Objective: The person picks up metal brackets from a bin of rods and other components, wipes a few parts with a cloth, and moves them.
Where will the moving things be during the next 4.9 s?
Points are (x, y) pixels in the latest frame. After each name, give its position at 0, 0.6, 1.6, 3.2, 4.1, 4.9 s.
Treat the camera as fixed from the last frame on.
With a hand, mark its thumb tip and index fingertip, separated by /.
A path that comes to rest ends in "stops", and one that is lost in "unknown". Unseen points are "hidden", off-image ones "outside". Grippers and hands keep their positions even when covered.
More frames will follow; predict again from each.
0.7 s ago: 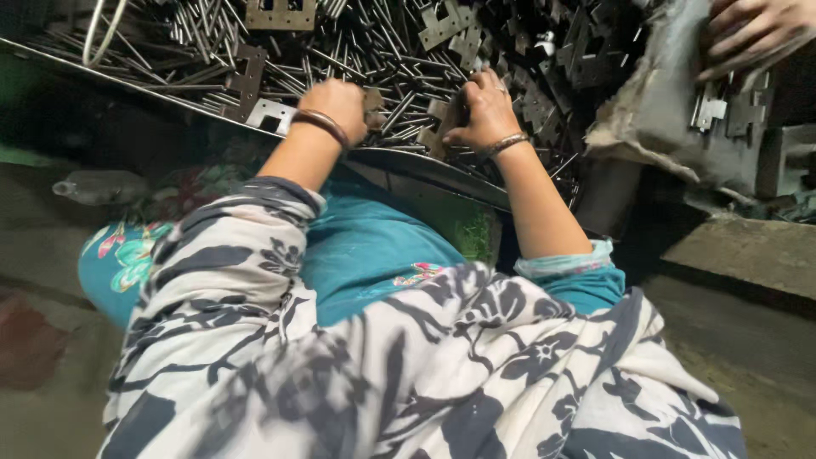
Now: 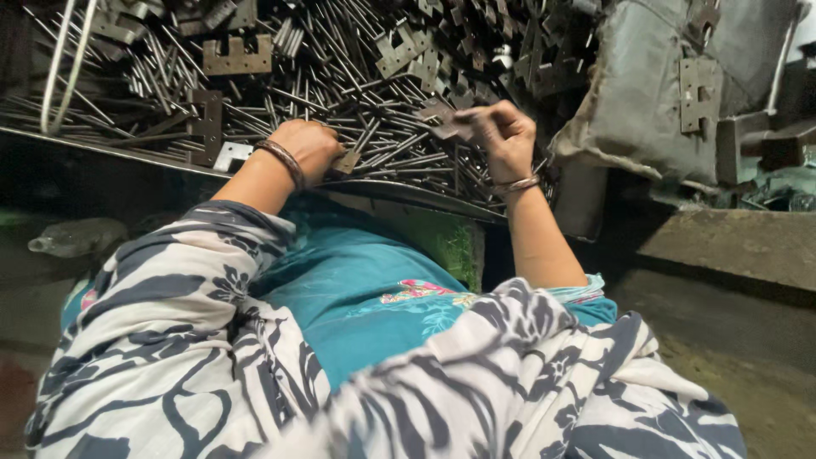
brownish metal hinge leaf: (344, 161) (313, 151) (624, 43) (649, 105) hidden hidden
dark steel hinge leaf: (446, 121) (410, 113) (631, 39) (660, 110) hidden hidden
shiny silver hinge leaf: (233, 157) (233, 157) (282, 157) (273, 74) hidden (683, 78)
grey steel hinge leaf: hidden hidden hidden (459, 73) hidden (708, 82)
dark rusty hinge leaf: (205, 125) (205, 125) (205, 125) (205, 125) (218, 93) (159, 51)
grey steel hinge leaf: (404, 50) (404, 50) (404, 50) (404, 50) (404, 50) (429, 44)
left hand: (324, 161)/(328, 158) (307, 108)/(311, 92) (291, 180)/(284, 143) (299, 72)/(307, 76) (234, 129)/(205, 67) (185, 67)/(161, 30)
right hand: (472, 120)/(478, 123) (434, 137)/(431, 100) (622, 67)/(626, 28) (461, 92)/(464, 65) (756, 69)/(777, 82) (428, 56)/(453, 7)

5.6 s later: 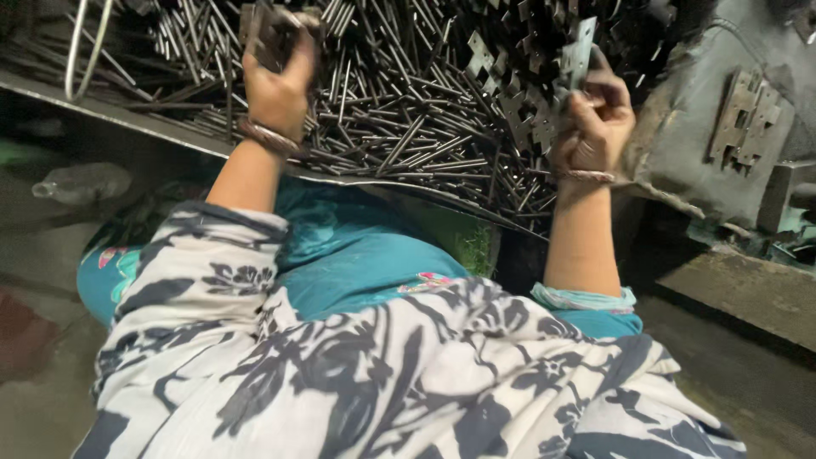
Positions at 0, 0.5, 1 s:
dark rusty hinge leaf: (275, 36) (398, 89) hidden
grey steel hinge leaf: (578, 55) (426, 100) hidden
left hand: (307, 34)/(310, 21) (399, 90)/(414, 97) (311, 76)/(302, 53)
right hand: (575, 98)/(580, 90) (421, 140)/(417, 93) outside

